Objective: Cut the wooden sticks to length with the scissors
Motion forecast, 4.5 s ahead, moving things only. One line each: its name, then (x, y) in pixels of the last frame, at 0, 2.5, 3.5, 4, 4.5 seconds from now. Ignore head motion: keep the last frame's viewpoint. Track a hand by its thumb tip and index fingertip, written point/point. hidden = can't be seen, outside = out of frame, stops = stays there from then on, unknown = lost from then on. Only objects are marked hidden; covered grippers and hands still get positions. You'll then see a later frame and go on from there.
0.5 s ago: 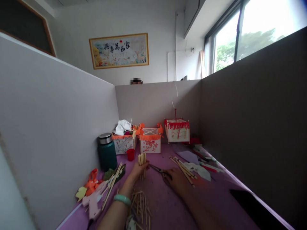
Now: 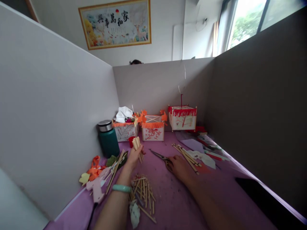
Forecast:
bundle of short wooden sticks: (138, 148) (141, 153) (144, 154) stops
dark-handled scissors: (163, 158) (173, 162) stops
left hand: (144, 145)/(142, 147) (148, 148)/(146, 147) (152, 152)/(151, 148) (152, 152)/(150, 148) (151, 150)/(148, 147)
right hand: (169, 164)/(167, 159) (178, 150)/(169, 164) (149, 148)/(146, 148) stops

